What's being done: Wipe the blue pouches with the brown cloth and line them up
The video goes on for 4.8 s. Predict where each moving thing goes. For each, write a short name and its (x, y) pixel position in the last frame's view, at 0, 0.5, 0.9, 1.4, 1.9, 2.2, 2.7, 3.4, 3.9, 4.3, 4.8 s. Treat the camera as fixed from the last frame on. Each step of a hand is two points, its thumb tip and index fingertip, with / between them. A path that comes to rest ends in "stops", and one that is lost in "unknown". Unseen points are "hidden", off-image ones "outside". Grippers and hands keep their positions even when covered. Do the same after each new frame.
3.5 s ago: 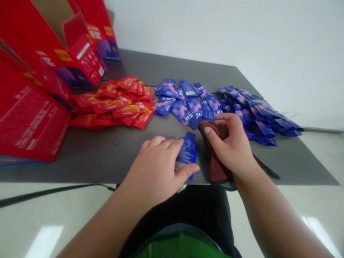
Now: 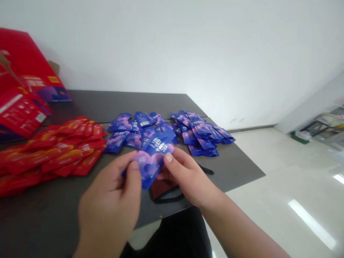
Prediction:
brown cloth: (168, 186) (173, 166) stops
blue pouch: (151, 158) (222, 126) (216, 132) (218, 131) (218, 132) (217, 131) (217, 128) (200, 113) (192, 118) stops
right hand: (164, 152)/(158, 146) (222, 121)/(229, 116) (212, 128)/(213, 131) (214, 126)/(214, 130) (216, 129)/(214, 130) (214, 135)/(212, 130) (216, 132)/(212, 126) (199, 115)/(196, 111) (190, 120)/(187, 118) (189, 119)/(188, 117) (193, 112)/(191, 113)

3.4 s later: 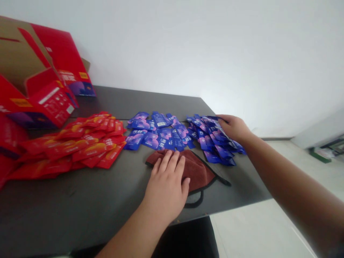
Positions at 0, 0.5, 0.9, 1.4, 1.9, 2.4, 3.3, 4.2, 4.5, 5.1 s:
blue pouch: (216, 119) (208, 123) (206, 122) (208, 120) (192, 110) stops
blue pouch: hidden hidden hidden hidden hidden hidden hidden hidden (168, 138) (160, 123)
left hand: (185, 176)/(185, 157) (185, 176)/(185, 157) (185, 176)/(184, 157) (185, 176)/(184, 157) (185, 176)/(184, 157) (186, 176)/(184, 157) (186, 176)/(184, 158) (189, 179)/(183, 174) (188, 179)/(183, 175) (187, 177)/(182, 171)
right hand: (218, 121)/(214, 117) (208, 125)/(204, 123) (207, 124)/(205, 122) (212, 118)/(208, 118) (235, 130)/(230, 134) (231, 134)/(228, 133) (228, 131)/(226, 130) unknown

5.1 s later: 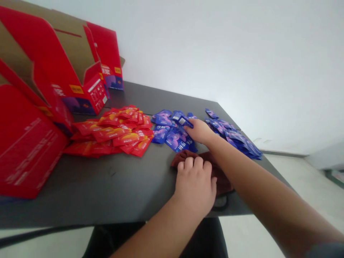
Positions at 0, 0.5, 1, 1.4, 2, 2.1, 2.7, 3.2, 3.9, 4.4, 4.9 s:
brown cloth: (212, 173) (204, 183) (209, 173) (216, 178) (221, 193) (213, 189) (206, 176) (197, 188) (198, 179) (199, 189) (198, 173)
blue pouch: (185, 122) (187, 160) (172, 182) (173, 181) (174, 180) (172, 180) (173, 181) (172, 171) (172, 184) (173, 180) (178, 169)
left hand: (215, 176)/(210, 170) (176, 173)/(186, 157) (181, 207)/(180, 183) (180, 202)/(174, 165) (179, 203)/(171, 161) (179, 203)/(169, 162) (178, 202)/(170, 162) (179, 200)/(168, 162) (179, 205)/(165, 160) (175, 199)/(165, 161) (181, 193)/(179, 179)
right hand: (186, 126)/(186, 127) (195, 174)/(189, 154) (206, 175)/(203, 162) (214, 177)/(206, 161) (196, 175)/(188, 169) (195, 172)/(187, 167) (170, 175)/(171, 176) (177, 180)/(170, 176) (173, 158)/(171, 158) (169, 183)/(167, 182) (184, 148)/(185, 147)

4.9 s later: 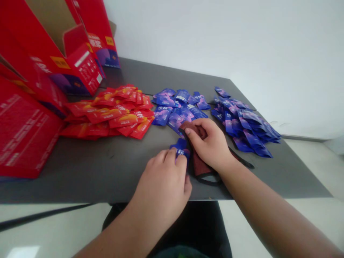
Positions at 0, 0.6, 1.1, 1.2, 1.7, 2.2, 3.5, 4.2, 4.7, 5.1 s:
brown cloth: (203, 156) (208, 160) (218, 168) (220, 168) (223, 178) (225, 163) (223, 166) (223, 157) stops
blue pouch: (181, 152) (182, 155) (177, 168) (180, 167) (184, 168) (185, 170) (173, 153) (252, 98) (239, 104) (236, 100)
left hand: (184, 176)/(182, 162) (178, 163)/(173, 147) (188, 186)/(177, 141) (180, 186)/(185, 153) (189, 197)/(183, 144) (183, 191)/(180, 144) (165, 148)/(164, 144) (216, 156)/(213, 136) (212, 158)/(211, 138) (214, 158)/(211, 138)
right hand: (188, 129)/(189, 128) (192, 130)/(197, 114) (182, 153)/(184, 156) (187, 146)/(188, 147) (193, 170)/(189, 165) (187, 150)/(188, 150) (193, 135)/(189, 142) (254, 89)/(257, 92) (237, 101)/(239, 101) (229, 89)/(225, 89)

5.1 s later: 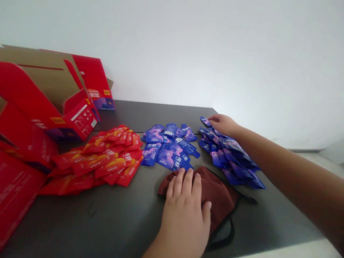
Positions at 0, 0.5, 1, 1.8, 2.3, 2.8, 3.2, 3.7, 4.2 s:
bunch of blue pouches: (183, 133) (178, 130) (166, 128) (176, 117) (170, 131) (171, 131) (171, 130) (155, 174) (137, 186)
left hand: (205, 200)/(199, 176) (209, 201)/(199, 175) (210, 200)/(199, 174) (210, 202)/(198, 174) (210, 202)/(199, 175) (210, 202)/(198, 175) (189, 182)/(159, 158) (144, 174)/(147, 163) (145, 182)/(143, 174)
right hand: (209, 123)/(207, 121) (177, 133)/(178, 130) (160, 131)/(162, 127) (177, 126)/(179, 123) (172, 136)/(172, 132) unknown

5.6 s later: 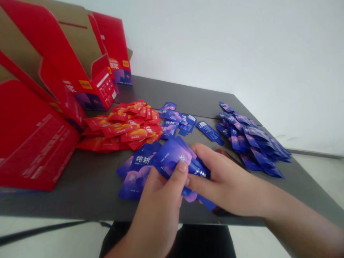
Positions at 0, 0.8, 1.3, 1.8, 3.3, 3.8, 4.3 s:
bunch of blue pouches: (180, 166) (175, 167) (170, 171) (170, 171) (166, 171) (164, 170) (167, 169)
blue pouch: (209, 132) (209, 132) (204, 127) (209, 118) (165, 168) hidden hidden
blue pouch: (182, 120) (182, 120) (182, 120) (182, 120) (178, 117) (189, 95) (186, 168)
left hand: (181, 158)/(174, 146) (166, 154)/(174, 151) (174, 159)/(165, 147) (169, 156)/(169, 151) (166, 155)/(169, 154) (150, 153)/(167, 154) (163, 156)/(174, 150)
right hand: (182, 184)/(184, 170) (210, 164)/(213, 177) (202, 131)/(207, 130) (206, 125)/(207, 125) (178, 126)/(172, 124) (187, 101)/(186, 103) (185, 158)/(186, 160)

